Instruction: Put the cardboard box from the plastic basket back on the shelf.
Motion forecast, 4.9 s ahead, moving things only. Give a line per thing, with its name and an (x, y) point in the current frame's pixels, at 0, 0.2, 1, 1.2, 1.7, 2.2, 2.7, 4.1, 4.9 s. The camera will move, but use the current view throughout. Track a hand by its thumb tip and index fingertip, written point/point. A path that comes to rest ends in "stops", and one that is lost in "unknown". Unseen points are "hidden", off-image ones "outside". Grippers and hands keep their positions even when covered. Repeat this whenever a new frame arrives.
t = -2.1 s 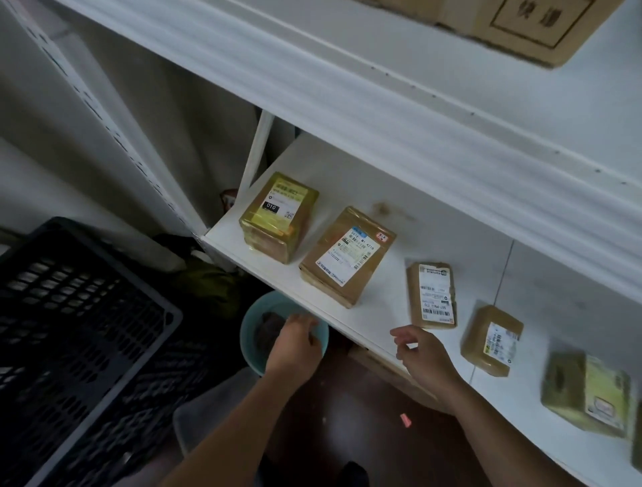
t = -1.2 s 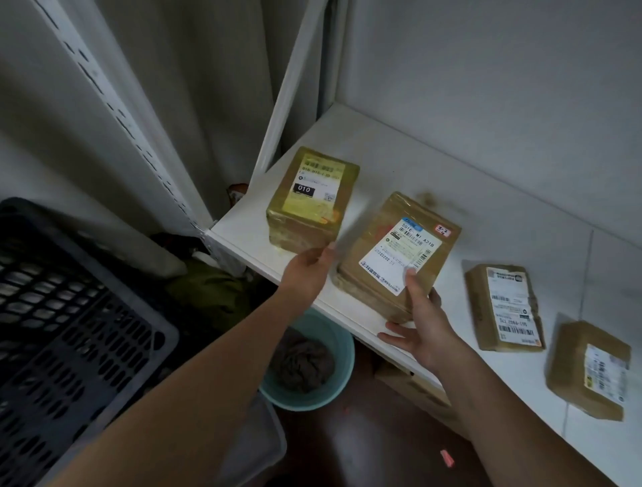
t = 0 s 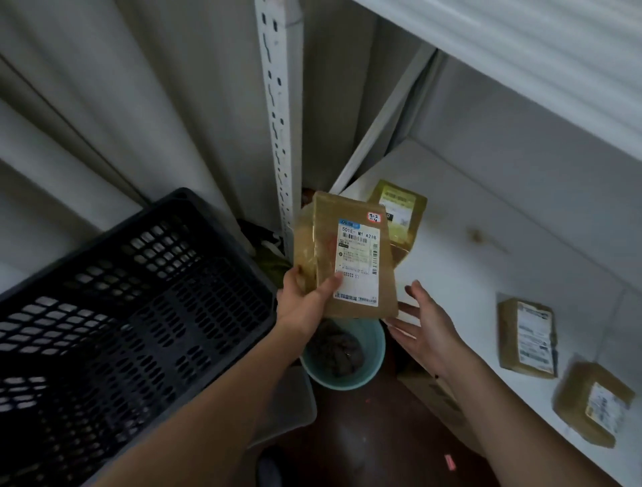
large brown box with blue-and-white label: (346, 256) (319, 243) (324, 249) (340, 257) (355, 248) (364, 264) (226, 288) (111, 367) (92, 365)
yellow-taped box with 010 label: (397, 218) (397, 218) (396, 223) (417, 237) (423, 243) (446, 262) (358, 291) (179, 318) (183, 300)
left hand: (346, 270)/(304, 262) (320, 251)/(275, 241) (332, 250)/(294, 241) (340, 248)/(308, 246) (354, 241)/(324, 251) (345, 271)/(324, 270) (160, 348)/(166, 323) (46, 394)/(68, 391) (106, 370)/(117, 352)
right hand: (411, 281)/(399, 285) (404, 277)/(404, 281) (411, 239)/(417, 250) (438, 244)/(443, 262) (428, 248)/(431, 261) (459, 268)/(452, 275) (390, 307)/(382, 301) (168, 308)/(194, 306) (228, 336)/(215, 323)

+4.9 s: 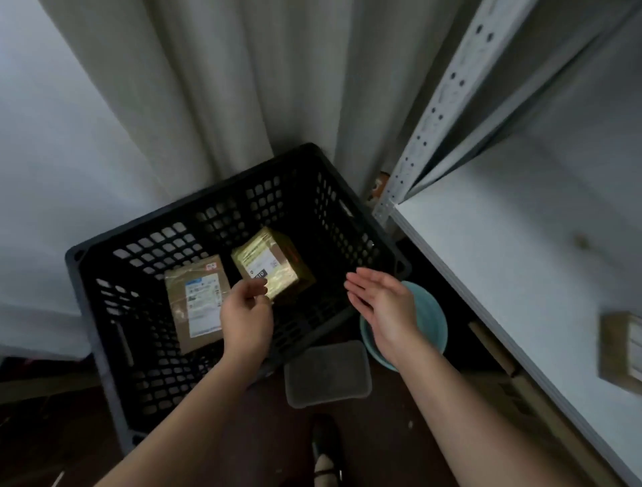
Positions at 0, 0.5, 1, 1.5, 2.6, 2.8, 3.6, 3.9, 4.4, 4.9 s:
flat brown box with large white label: (622, 351) (622, 351) (622, 351) (623, 346) (581, 342) (526, 313) (239, 239) (210, 298) (221, 309) (212, 316)
small brown box with white-and-yellow label: outside outside outside outside outside outside (364, 239) (296, 270) (282, 307) (288, 318)
left hand: (257, 295)/(266, 281) (484, 378)/(507, 372) (638, 437)/outside outside/(611, 370) (617, 392)/(600, 385) (563, 366)/(548, 359) (229, 283)/(232, 278) (198, 311)/(182, 322) (197, 336)/(189, 334) (257, 305)/(256, 296)
right hand: (365, 287)/(356, 272) (626, 445)/(633, 432) outside outside outside outside (370, 269)/(389, 255) (302, 277)/(320, 262) (301, 292)/(297, 281) (361, 278)/(360, 275)

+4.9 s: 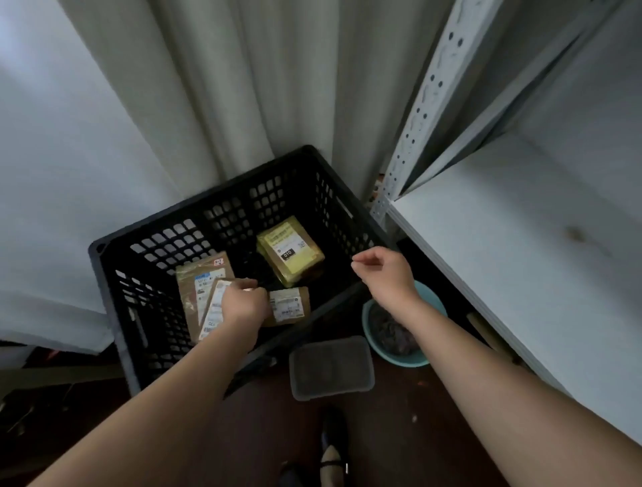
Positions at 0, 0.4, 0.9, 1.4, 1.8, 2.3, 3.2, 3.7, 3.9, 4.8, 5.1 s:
yellow-taped box with red-outlined sticker: outside outside outside outside outside outside outside outside outside (362, 364) (264, 342)
tall brown box with corner sticker: outside outside outside outside outside outside outside outside outside (505, 363) (411, 307)
left hand: (258, 290)/(257, 282) (408, 310)/(406, 296) (639, 438)/(637, 426) outside outside outside outside outside outside (383, 412)/(353, 405) (251, 389)/(240, 403)
right hand: (352, 263)/(351, 261) (535, 316)/(513, 325) outside outside outside outside outside outside outside (493, 430)/(547, 396) (402, 383)/(450, 323)

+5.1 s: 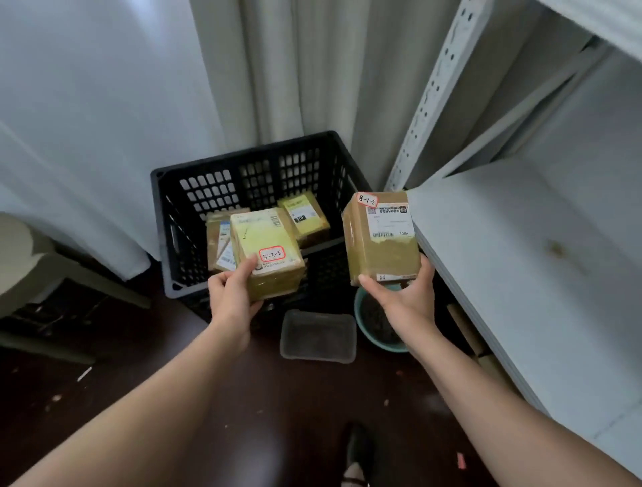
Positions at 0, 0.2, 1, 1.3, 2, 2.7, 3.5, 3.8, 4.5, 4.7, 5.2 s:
yellow-taped box with red-outlined sticker: (267, 252) (230, 224) (250, 223) stops
tall brown box with corner sticker: (381, 237) (341, 195) (289, 218) stops
blue and yellow box: outside outside outside outside outside outside outside outside (536, 444) (448, 372) (342, 262)
left hand: (253, 256)/(243, 270) (215, 225)/(209, 244) (229, 215)/(218, 227) (252, 219)/(246, 223) (430, 337)/(426, 337) outside outside outside (543, 468)/(508, 447) (450, 393)/(432, 378) (323, 273)/(320, 265)
right hand: (361, 277)/(407, 249) (323, 232)/(369, 207) (317, 214)/(326, 199) (339, 218)/(346, 202) (541, 407)/(555, 384) outside outside outside outside/(566, 479) (484, 411)/(487, 395) (353, 274)/(358, 263)

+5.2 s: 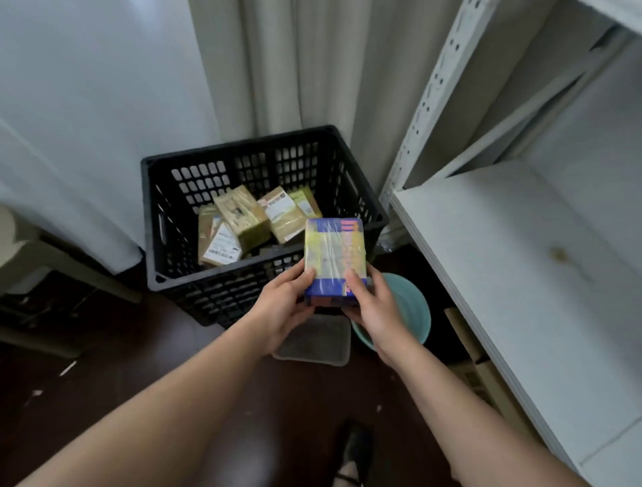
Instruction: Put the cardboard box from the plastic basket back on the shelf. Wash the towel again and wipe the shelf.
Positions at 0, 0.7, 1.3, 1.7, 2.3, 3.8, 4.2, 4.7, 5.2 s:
blue and yellow box: (335, 259) (327, 195) (329, 200) (329, 200) hidden hidden hidden hidden hidden
left hand: (315, 269)/(312, 261) (316, 199)/(308, 195) (359, 231)/(366, 233) (381, 297)/(385, 301) (378, 312)/(379, 312) (378, 299)/(375, 300) (383, 294)/(386, 305) (386, 305)/(390, 313) (382, 306)/(382, 307)
right hand: (346, 272)/(353, 260) (347, 208)/(345, 194) (406, 247)/(395, 239) (420, 312)/(413, 301) (379, 322)/(382, 309) (383, 320)/(388, 305) (382, 303)/(379, 303) (392, 297)/(386, 305) (380, 316)/(386, 304)

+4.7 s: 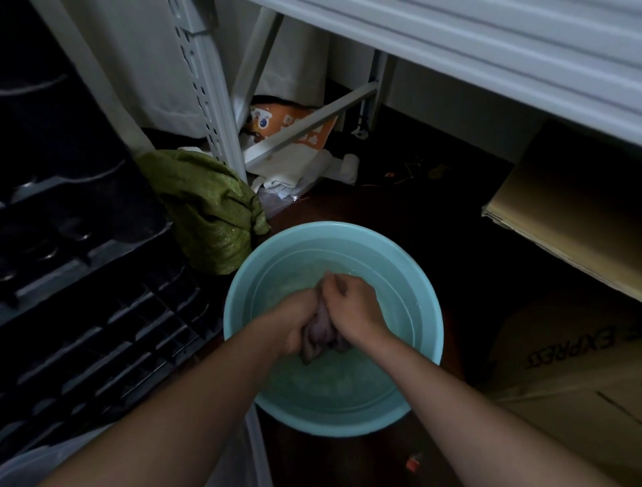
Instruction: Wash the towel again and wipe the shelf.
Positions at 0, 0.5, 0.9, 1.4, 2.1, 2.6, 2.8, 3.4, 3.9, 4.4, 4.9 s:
gray-brown towel: (322, 326) (315, 342) (321, 329) (318, 321) (318, 333) (315, 315) (315, 318) (312, 326) (315, 316) (313, 311) (322, 268)
left hand: (324, 296)/(337, 309) (316, 302)/(320, 305) (322, 286)/(336, 312) (323, 286)/(339, 297) (313, 293)/(329, 301) (309, 285)/(329, 297) (297, 285)/(311, 288) (308, 288)/(329, 299) (309, 282)/(323, 293) (313, 295)/(322, 297) (315, 254)/(340, 262)
right hand: (327, 270)/(321, 296) (324, 327)/(326, 297) (313, 283)/(315, 293) (327, 268)/(331, 283) (297, 293)/(299, 295) (327, 270)/(321, 290) (338, 300)/(344, 280) (299, 283)/(302, 299) (335, 284)/(341, 289) (328, 312)/(316, 284) (306, 216)/(309, 232)

